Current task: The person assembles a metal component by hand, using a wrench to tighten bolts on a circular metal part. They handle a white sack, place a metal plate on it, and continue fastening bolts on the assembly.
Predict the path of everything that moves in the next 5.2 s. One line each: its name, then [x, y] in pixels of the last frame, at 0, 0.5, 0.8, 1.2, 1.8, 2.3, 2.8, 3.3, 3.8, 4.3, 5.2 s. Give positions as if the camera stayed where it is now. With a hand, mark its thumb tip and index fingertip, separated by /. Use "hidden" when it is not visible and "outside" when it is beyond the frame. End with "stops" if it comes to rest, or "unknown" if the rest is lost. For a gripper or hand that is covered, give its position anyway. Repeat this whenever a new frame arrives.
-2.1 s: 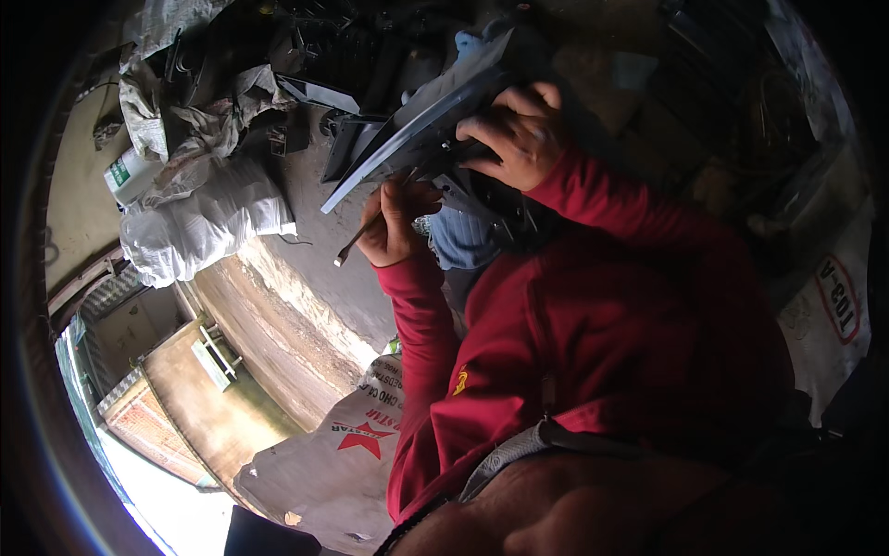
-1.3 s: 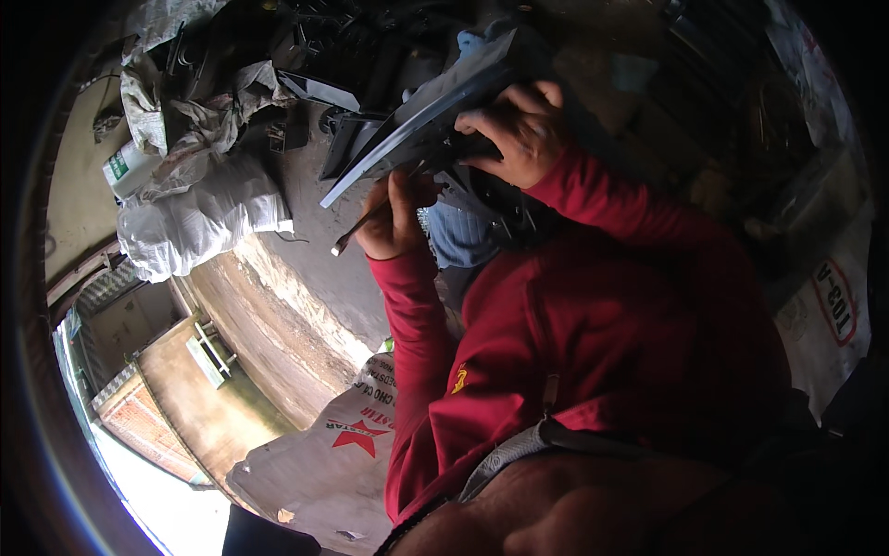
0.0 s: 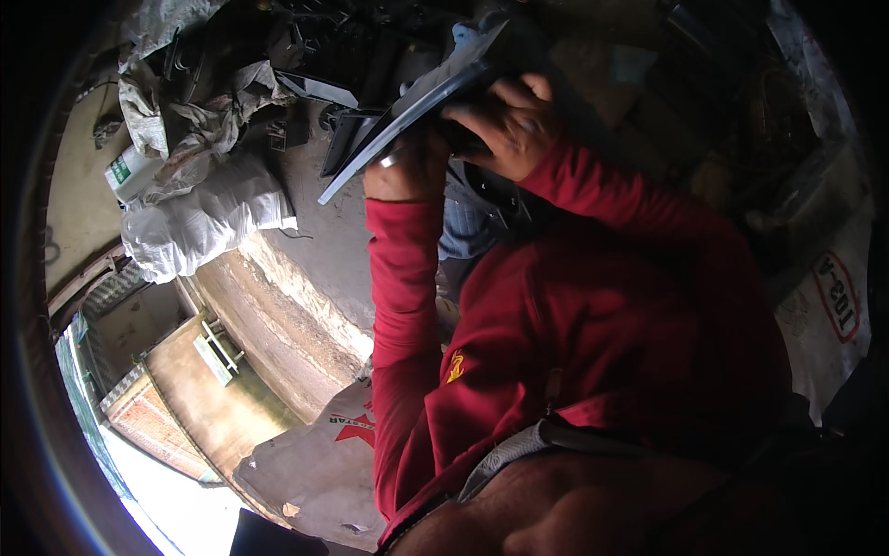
metal wrench: [393, 153] [392, 182] [372, 181] [356, 207] [433, 164] [442, 160] [350, 234] [408, 195] [397, 194] [438, 197] [492, 170]
left hand: [435, 136]/[422, 126] [428, 140]/[425, 138] [429, 144]/[426, 131] [387, 163]/[392, 158] [429, 165]/[424, 143] [439, 169]/[435, 141] [384, 187]/[385, 170] [434, 157]/[425, 149] [427, 152]/[424, 138] [443, 158]/[439, 146] [463, 153]/[457, 152]
right hand: [464, 151]/[446, 116] [463, 151]/[447, 114] [466, 149]/[454, 119] [464, 148]/[453, 129] [467, 148]/[455, 122] [472, 148]/[459, 121] [471, 149]/[463, 120] [467, 148]/[459, 117] [471, 150]/[451, 112] [471, 147]/[446, 113] [482, 153]/[460, 123]

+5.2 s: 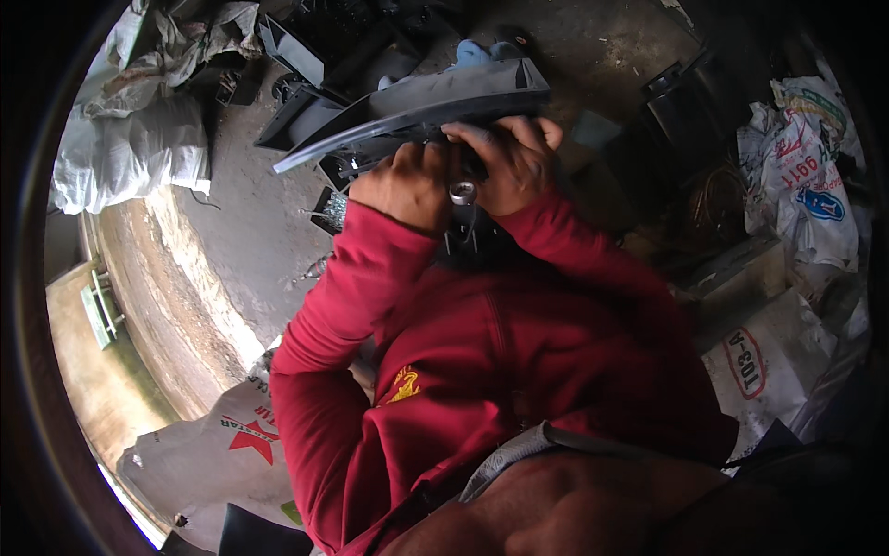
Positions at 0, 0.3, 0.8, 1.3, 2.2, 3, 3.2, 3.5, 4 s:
metal wrench: [460, 186] [351, 169] [469, 159] [390, 187] [448, 183] [472, 177] [396, 172] [352, 175] [461, 174]
left hand: [436, 160]/[431, 157] [364, 148]/[387, 146] [438, 147]/[435, 140] [413, 154]/[408, 145] [441, 153]/[432, 145] [445, 154]/[437, 149] [421, 149]/[417, 143] [384, 150]/[392, 146] [438, 154]/[435, 144]

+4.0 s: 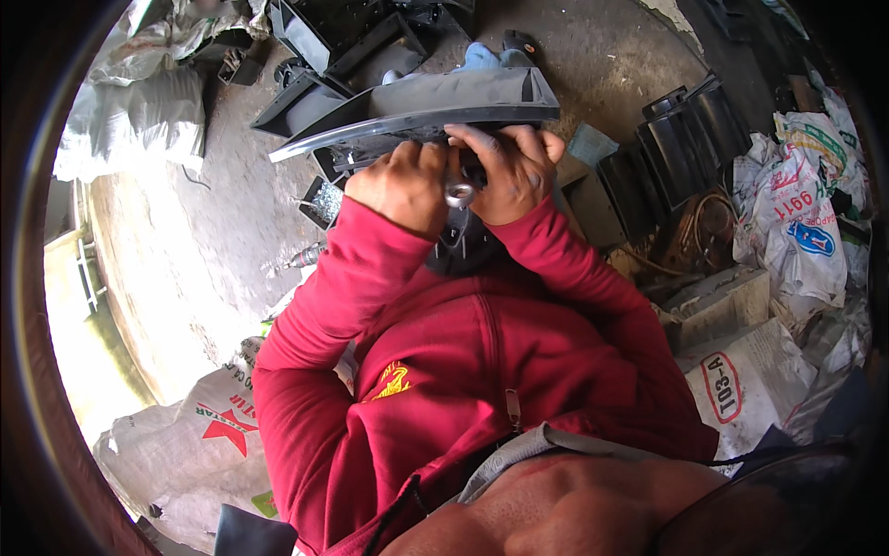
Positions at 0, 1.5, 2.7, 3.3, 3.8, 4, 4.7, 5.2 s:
metal wrench: [457, 188] [386, 216] [425, 188] [410, 209] [350, 175] [341, 188] [406, 209] [341, 196]
left hand: [435, 165]/[433, 155] [415, 174]/[413, 160] [432, 163]/[424, 156] [425, 171]/[421, 161] [372, 153]/[397, 153] [374, 155]/[393, 150] [423, 166]/[423, 160] [373, 162]/[395, 156]
right hand: [449, 171]/[453, 131] [452, 167]/[456, 133] [457, 167]/[463, 132] [456, 165]/[463, 134] [447, 168]/[455, 135] [452, 167]/[464, 133] [455, 170]/[463, 136] [454, 170]/[466, 144]

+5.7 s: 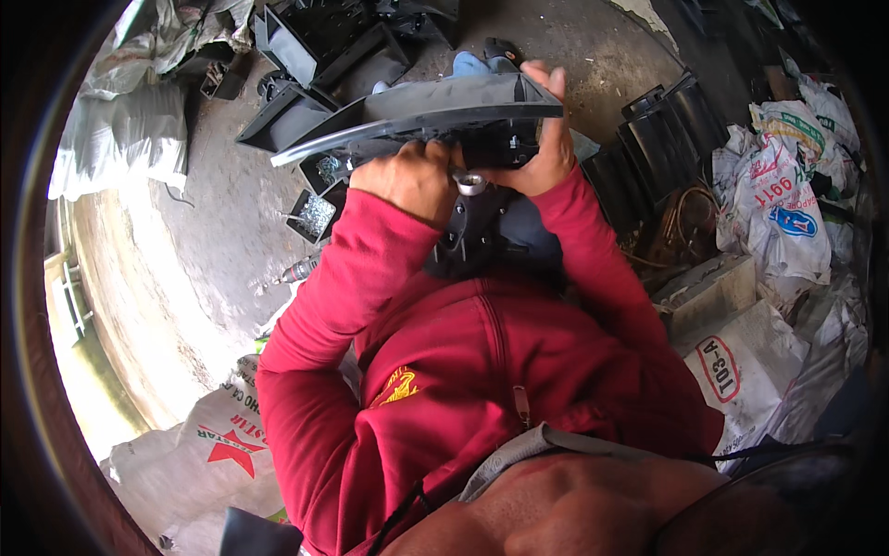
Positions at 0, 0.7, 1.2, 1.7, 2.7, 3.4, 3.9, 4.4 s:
metal wrench: [465, 179] [337, 192] [400, 213] [333, 205] [363, 223] [362, 209] [228, 174] [302, 12]
gray bolted metal assembly: [438, 131] [434, 142] [420, 143] [427, 148] [417, 152] [418, 148] [419, 153] [377, 42]
left hand: [444, 157]/[428, 161] [355, 164]/[383, 162] [409, 170]/[401, 165] [364, 165]/[392, 168] [386, 171]/[395, 186] [389, 165]/[404, 175] [270, 154]/[287, 124] [270, 36]/[270, 7]
right hand: [470, 173]/[557, 75] [475, 169]/[514, 88] [455, 177]/[487, 93] [468, 176]/[503, 96] [463, 180]/[492, 103] [474, 175]/[513, 98] [477, 172]/[523, 92] [607, 164]/[555, 147]

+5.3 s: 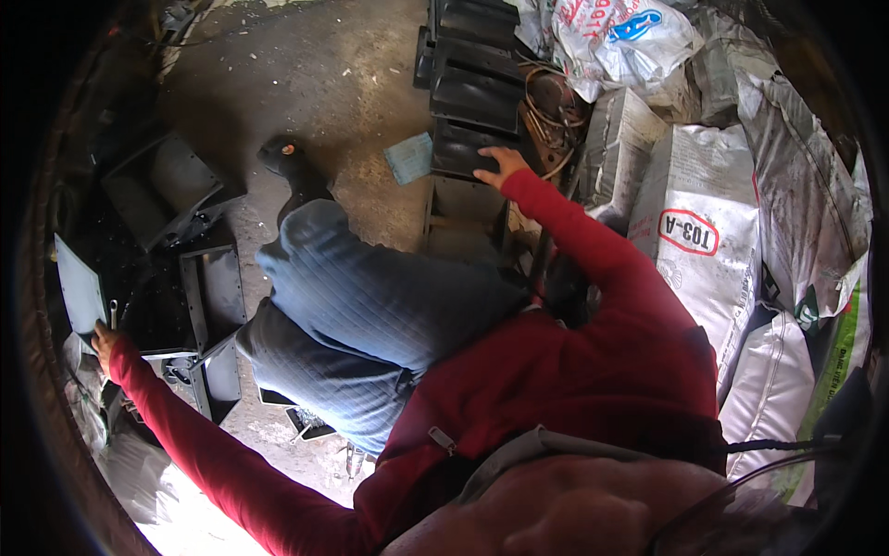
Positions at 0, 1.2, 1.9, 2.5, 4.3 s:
metal wrench: [113, 320] [116, 271] [177, 322] [145, 255] outside
gray bolted metal assembly: [125, 299] [106, 264] [135, 276] [118, 233] [112, 233]
dark slotted metal housing: [465, 215] [456, 192] [496, 329] [362, 359] [371, 394]
left hand: [107, 325]/[98, 318] [126, 263]/[106, 265] [177, 317]/[176, 314] [149, 237]/[159, 242] outside
right hand: [478, 178]/[484, 154] [463, 249]/[455, 222] [516, 110]/[503, 77] [476, 162]/[442, 146] [334, 325]/[292, 312]

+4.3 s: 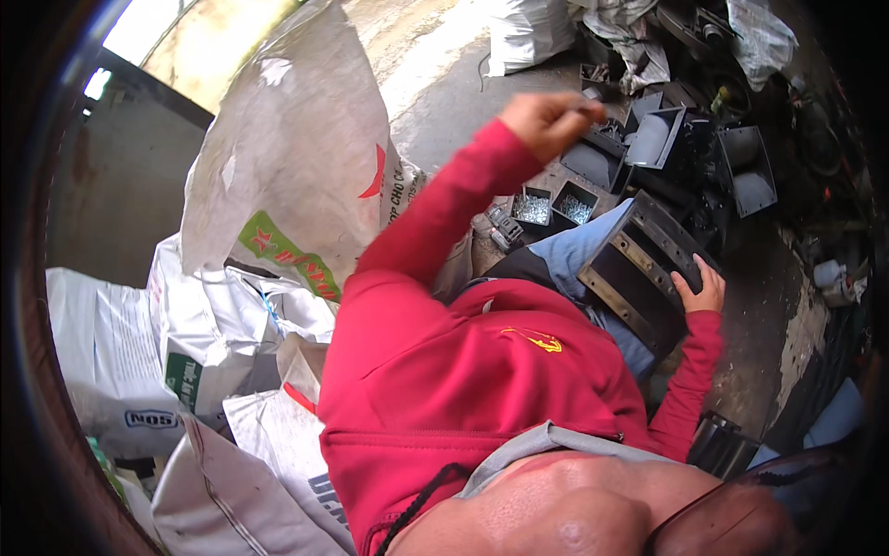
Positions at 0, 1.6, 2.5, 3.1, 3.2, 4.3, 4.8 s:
metal wrench: [583, 108] [311, 167] [320, 152] [287, 133] [292, 115] [225, 215] [284, 121]
dark slotted metal housing: [647, 272] [626, 214] stops
white woven sack with red star: [303, 174] [367, 209] [388, 204] [386, 237] [385, 223] [361, 226] [354, 229]
left hand: [579, 128]/[586, 129] [333, 184]/[325, 155] [325, 156]/[324, 144] [295, 136]/[286, 147] [302, 122]/[294, 127] [236, 219]/[227, 215] [296, 130]/[287, 118]
right hand: [681, 278]/[701, 259] [430, 162]/[428, 146] [430, 114]/[425, 97] [418, 288]/[397, 282] [415, 269]/[403, 260] [422, 146]/[410, 118] [412, 269]/[415, 268]

